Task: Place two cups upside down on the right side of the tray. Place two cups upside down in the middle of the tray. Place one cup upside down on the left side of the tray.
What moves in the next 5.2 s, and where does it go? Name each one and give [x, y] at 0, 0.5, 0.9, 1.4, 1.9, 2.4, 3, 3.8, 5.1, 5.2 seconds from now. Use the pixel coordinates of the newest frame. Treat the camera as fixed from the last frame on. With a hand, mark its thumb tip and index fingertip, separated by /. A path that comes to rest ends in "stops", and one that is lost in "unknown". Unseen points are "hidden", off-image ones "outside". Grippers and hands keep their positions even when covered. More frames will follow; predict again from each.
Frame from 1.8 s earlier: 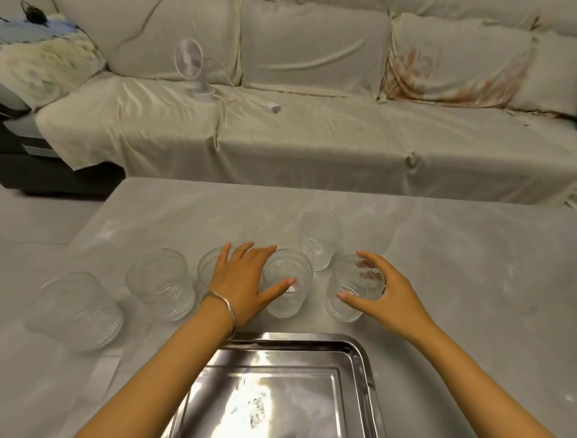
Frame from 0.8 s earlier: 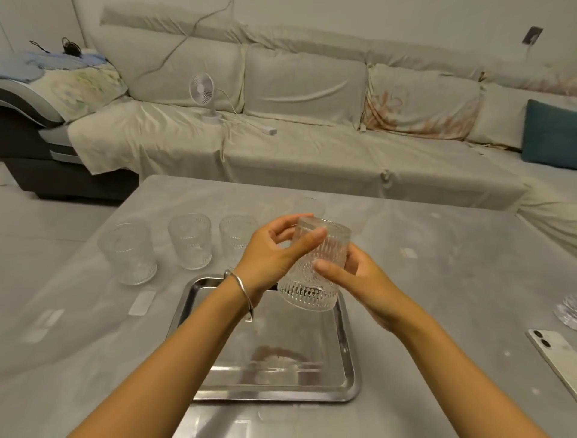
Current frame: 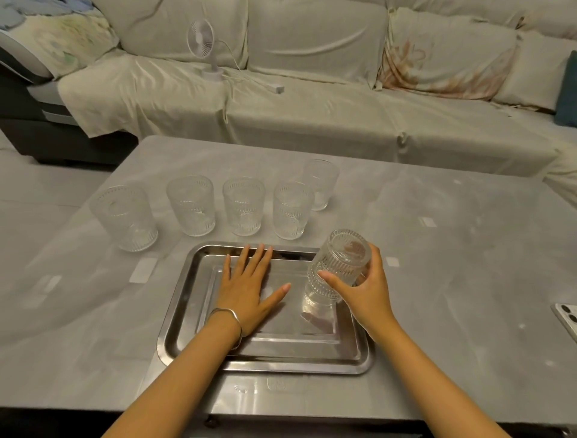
ribbed clear glass cup: [292, 210] [292, 210] [292, 210] [292, 210] [297, 177] [273, 188] [275, 251] [280, 263] [281, 271] [281, 271]
ribbed clear glass cup: [244, 207] [244, 207] [244, 207] [244, 207] [244, 207] [244, 207] [244, 207] [244, 207] [256, 141] [247, 162]
left hand: [287, 286]/[270, 243] [286, 285]/[269, 245] [265, 249]/[253, 216] [248, 186]/[230, 165] [261, 174]/[254, 154] [245, 181]/[252, 169] [282, 260]/[266, 225] [288, 273]/[274, 232] [222, 116]/[215, 105] [210, 138]/[203, 122]
right hand: [320, 275]/[348, 239] [313, 275]/[343, 238] [321, 243]/[348, 205] [273, 206]/[292, 173] [304, 159]/[319, 144] [317, 208]/[312, 190] [332, 250]/[335, 226] [332, 248]/[335, 225] [290, 147]/[275, 151] [271, 157]/[261, 158]

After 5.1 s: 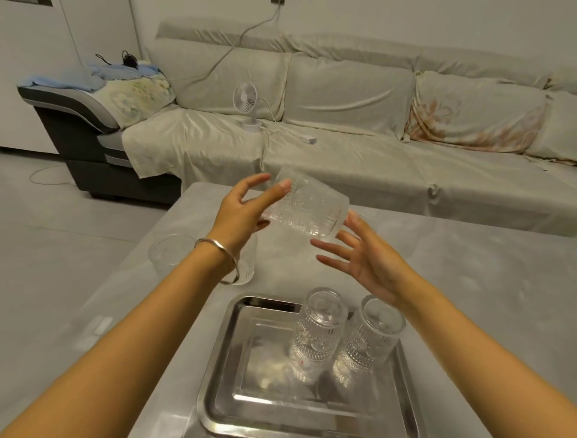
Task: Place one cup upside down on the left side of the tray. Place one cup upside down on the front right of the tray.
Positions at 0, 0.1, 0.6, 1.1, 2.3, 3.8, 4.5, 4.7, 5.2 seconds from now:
ribbed clear glass cup: [307, 205] [295, 223] [268, 280] [268, 313] [271, 318] stops
ribbed clear glass cup: [356, 236] [356, 236] [356, 236] [356, 236] [356, 236] [393, 285] [386, 388] [380, 380] [378, 383]
left hand: [288, 192]/[276, 176] [277, 212]/[264, 190] [218, 290]/[233, 274] [232, 320]/[227, 298] [334, 210]/[326, 201] [388, 288]/[388, 274] [391, 347]/[403, 343] [381, 350]/[388, 329] [385, 381]/[385, 345]
right hand: [343, 217]/[323, 214] [327, 226]/[311, 221] [270, 280]/[286, 241] [261, 317]/[275, 267] [385, 213]/[385, 209] [435, 287]/[416, 227] [394, 396]/[383, 342] [392, 395]/[388, 342] [395, 408]/[397, 355]

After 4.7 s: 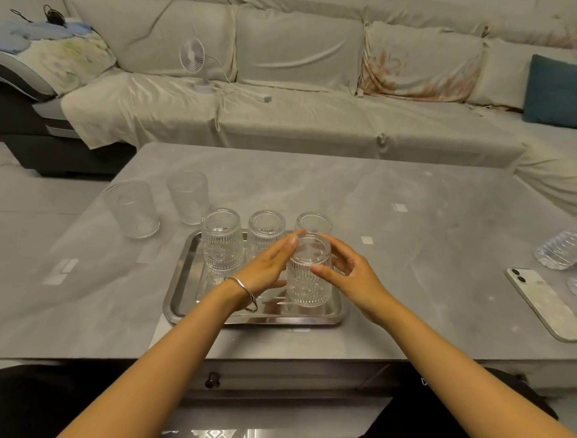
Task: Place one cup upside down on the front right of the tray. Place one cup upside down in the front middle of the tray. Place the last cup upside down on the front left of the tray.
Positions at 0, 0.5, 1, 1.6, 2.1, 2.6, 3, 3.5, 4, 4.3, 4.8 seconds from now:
ribbed clear glass cup: [309, 270] [313, 277] [315, 284] stops
ribbed clear glass cup: [189, 197] [189, 197] [189, 197] [189, 197] [191, 188] [239, 156] [253, 245] [265, 279] stops
left hand: [299, 237]/[311, 228] [308, 265]/[311, 243] [277, 231]/[285, 220] [192, 180]/[172, 163] [200, 174]/[179, 157] [205, 155]/[212, 152] [228, 231]/[238, 241] [248, 254]/[258, 262] [247, 253]/[256, 263] [237, 249]/[247, 254] [116, 174]/[110, 165]
right hand: [310, 269]/[311, 237] [317, 283]/[321, 249] [330, 236]/[330, 213] [231, 189]/[233, 184] [234, 187]/[235, 185] [255, 133]/[247, 138] [245, 242]/[252, 202] [251, 283]/[253, 238] [247, 286]/[249, 244] [245, 275]/[243, 236] [178, 209]/[179, 192]

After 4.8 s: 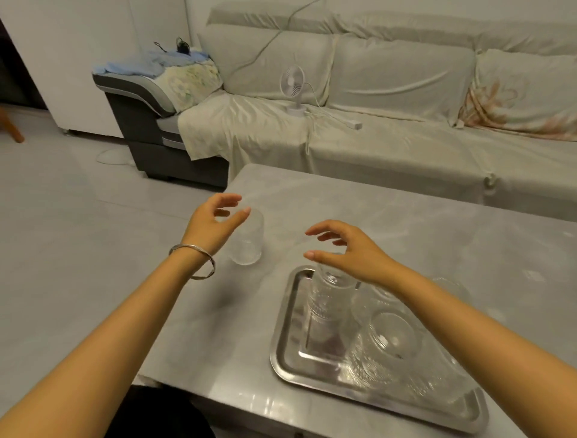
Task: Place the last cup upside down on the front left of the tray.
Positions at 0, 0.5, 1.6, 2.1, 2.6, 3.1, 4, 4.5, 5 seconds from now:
ribbed clear glass cup: [444, 298] [444, 298] [444, 298] [444, 298] [444, 298] [444, 298] [435, 307] stops
ribbed clear glass cup: [374, 303] [374, 303] [374, 303] [374, 303] [374, 303] [374, 303] [385, 295] stops
ribbed clear glass cup: [330, 293] [330, 293] [330, 293] [330, 293] [330, 293] [330, 293] [337, 283] stops
ribbed clear glass cup: [446, 370] [446, 370] [446, 370] [446, 370] [446, 370] [446, 370] [442, 360] [441, 359] [437, 356]
ribbed clear glass cup: [244, 237] [247, 236] [333, 296] [328, 343] [330, 339] [333, 342] [330, 335] stops
left hand: [248, 208]/[241, 196] [265, 230]/[239, 203] [300, 296]/[308, 274] [304, 310]/[311, 297] [310, 316]/[318, 304] [348, 364]/[313, 268] [346, 369]/[318, 275] stops
right hand: [305, 255]/[305, 234] [293, 259]/[294, 244] [357, 308]/[355, 249] [324, 350]/[328, 286] [322, 345]/[327, 287] [439, 360]/[454, 264] [432, 407]/[456, 310] [425, 400]/[452, 307] [423, 397]/[451, 306]

